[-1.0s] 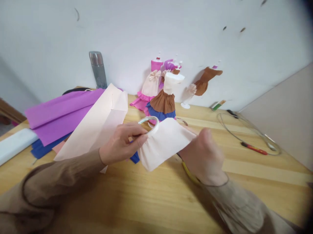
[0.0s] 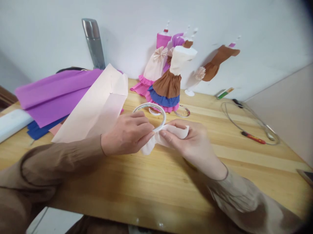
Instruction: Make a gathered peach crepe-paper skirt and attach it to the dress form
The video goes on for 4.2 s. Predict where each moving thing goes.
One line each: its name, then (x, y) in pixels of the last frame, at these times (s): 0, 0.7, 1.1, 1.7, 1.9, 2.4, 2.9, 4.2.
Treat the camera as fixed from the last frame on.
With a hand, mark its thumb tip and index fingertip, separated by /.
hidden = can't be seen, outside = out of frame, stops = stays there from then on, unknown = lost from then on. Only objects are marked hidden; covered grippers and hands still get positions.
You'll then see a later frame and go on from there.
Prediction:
small peach crepe-paper skirt piece: (160, 138) (151, 141) (152, 141) (158, 137) (163, 137) (164, 131) (168, 121) (164, 126)
thin white tape roll: (149, 117) (146, 118) (148, 118) (151, 118) (152, 117) (148, 113) (147, 109) (147, 112)
left hand: (153, 132)/(147, 135) (153, 130)/(146, 137) (154, 129)/(146, 137) (152, 125)/(147, 133) (151, 125)/(147, 134) (148, 121)/(144, 128) (146, 116)/(145, 123) (147, 120)/(144, 126)
right hand: (161, 130)/(165, 137) (159, 135)/(160, 142) (159, 136)/(156, 137) (156, 138)/(161, 138) (166, 128)/(161, 132) (165, 131)/(164, 126) (157, 139)/(156, 128) (162, 146)/(154, 134)

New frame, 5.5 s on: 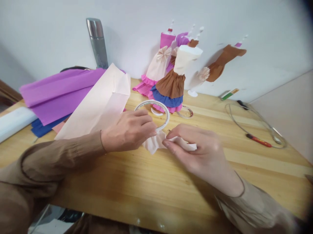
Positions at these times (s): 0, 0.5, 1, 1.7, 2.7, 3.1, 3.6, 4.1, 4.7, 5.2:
small peach crepe-paper skirt piece: (158, 142) (157, 145) (161, 143) (160, 145) (159, 148) (165, 140) (157, 144) (160, 143) (163, 139) (166, 127)
thin white tape roll: (152, 116) (155, 119) (157, 121) (157, 123) (157, 124) (157, 121) (156, 122) (157, 122) (158, 122) (153, 112)
left hand: (155, 132)/(147, 135) (159, 131)/(153, 135) (160, 133)/(154, 137) (160, 134)/(155, 138) (161, 137)/(153, 142) (159, 132)/(155, 137) (160, 131)/(155, 137) (160, 133)/(157, 138) (157, 128)/(152, 135) (154, 121)/(153, 125)
right hand: (166, 139)/(170, 147) (165, 138)/(161, 139) (164, 133)/(168, 142) (165, 132)/(172, 145) (164, 135)/(169, 143) (172, 129)/(172, 134) (166, 136)/(164, 138) (167, 132)/(168, 138) (184, 116)/(180, 129) (166, 136)/(164, 137)

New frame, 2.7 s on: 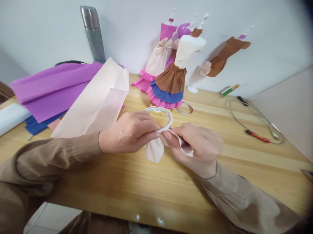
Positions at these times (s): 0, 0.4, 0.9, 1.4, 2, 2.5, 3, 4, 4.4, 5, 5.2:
small peach crepe-paper skirt piece: (158, 146) (165, 137) (157, 141) (160, 140) (163, 136) (166, 123) (166, 122) (160, 142) (163, 138) (165, 140) (161, 142)
thin white tape roll: (157, 120) (157, 117) (156, 118) (157, 118) (157, 118) (153, 107) (152, 104) (155, 114) stops
left hand: (161, 134)/(153, 139) (159, 129)/(155, 134) (160, 128)/(154, 134) (160, 130)/(156, 135) (157, 124)/(151, 132) (153, 117)/(153, 122) (150, 114)/(148, 120) (157, 130)/(150, 132) stops
right hand: (164, 131)/(169, 139) (173, 125)/(172, 130) (166, 133)/(164, 135) (167, 128)/(168, 134) (185, 112)/(180, 126) (167, 133)/(164, 133) (172, 139)/(171, 147) (170, 129)/(174, 135) (166, 130)/(174, 128) (171, 127)/(175, 131) (171, 134)/(169, 134)

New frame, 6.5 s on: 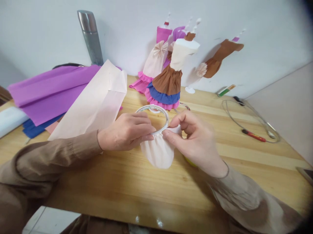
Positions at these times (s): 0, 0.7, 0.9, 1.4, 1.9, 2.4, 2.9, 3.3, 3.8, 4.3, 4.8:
small peach crepe-paper skirt piece: (159, 148) (155, 162) (154, 157) (155, 158) (151, 152) (155, 145) (155, 148) (150, 149) (153, 150) (153, 153) (155, 152)
thin white tape roll: (152, 120) (151, 130) (151, 127) (152, 130) (154, 126) (148, 117) (150, 119) (151, 119) (151, 119) (150, 123) (152, 123)
left hand: (155, 138)/(150, 139) (158, 138)/(149, 145) (152, 141)/(144, 148) (152, 141)/(145, 148) (153, 136)/(143, 145) (150, 129)/(144, 139) (152, 132)/(144, 142) (153, 132)/(143, 142) (154, 133)/(145, 143) (155, 136)/(142, 146) (156, 135)/(143, 144)
right hand: (165, 131)/(169, 127) (157, 140)/(156, 140) (157, 139)/(155, 140) (156, 139)/(155, 141) (158, 138)/(154, 120) (166, 130)/(168, 122) (163, 134)/(166, 137) (162, 140)/(157, 141) (163, 134)/(166, 141) (162, 133)/(173, 144) (167, 134)/(172, 141)

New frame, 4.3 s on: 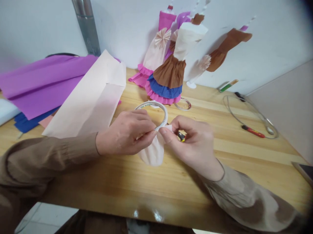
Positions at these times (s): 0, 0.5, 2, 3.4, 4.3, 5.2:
small peach crepe-paper skirt piece: (154, 148) (155, 147) (154, 148) (159, 131) (149, 125) (158, 133)
thin white tape roll: (151, 117) (153, 117) (154, 116) (150, 104) (142, 102) (159, 108)
left hand: (156, 131)/(142, 141) (156, 130)/(143, 140) (156, 130)/(144, 140) (149, 115)/(135, 126) (142, 111)/(130, 119) (136, 80)/(142, 95)
right hand: (163, 128)/(175, 140) (169, 129)/(174, 136) (167, 131)/(170, 137) (182, 107)/(181, 124) (173, 110)/(176, 125) (178, 116)/(170, 120)

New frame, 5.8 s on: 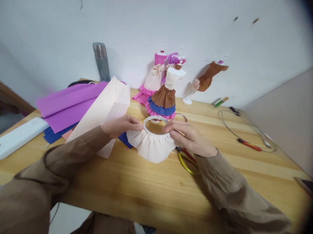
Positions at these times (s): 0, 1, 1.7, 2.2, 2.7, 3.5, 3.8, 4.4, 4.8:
small peach crepe-paper skirt piece: (153, 144) (154, 140) (163, 137) (174, 102) (176, 97) (175, 121) (167, 144) (156, 155) (154, 153)
thin white tape roll: (156, 125) (157, 124) (178, 119) (194, 86) (194, 83) (188, 104) (176, 126) (159, 140) (158, 139)
left hand: (147, 129)/(142, 134) (146, 123)/(139, 131) (149, 122)/(144, 127) (166, 91)/(161, 96) (170, 87)/(163, 91) (166, 108)/(159, 112) (155, 130)/(149, 139) (143, 144)/(140, 152) (140, 140)/(138, 145)
right hand: (171, 132)/(165, 134) (169, 129)/(165, 133) (186, 127)/(180, 131) (197, 94)/(193, 97) (199, 88)/(192, 89) (200, 109)/(190, 110) (189, 134)/(181, 133) (171, 144)/(167, 147) (169, 146)/(164, 147)

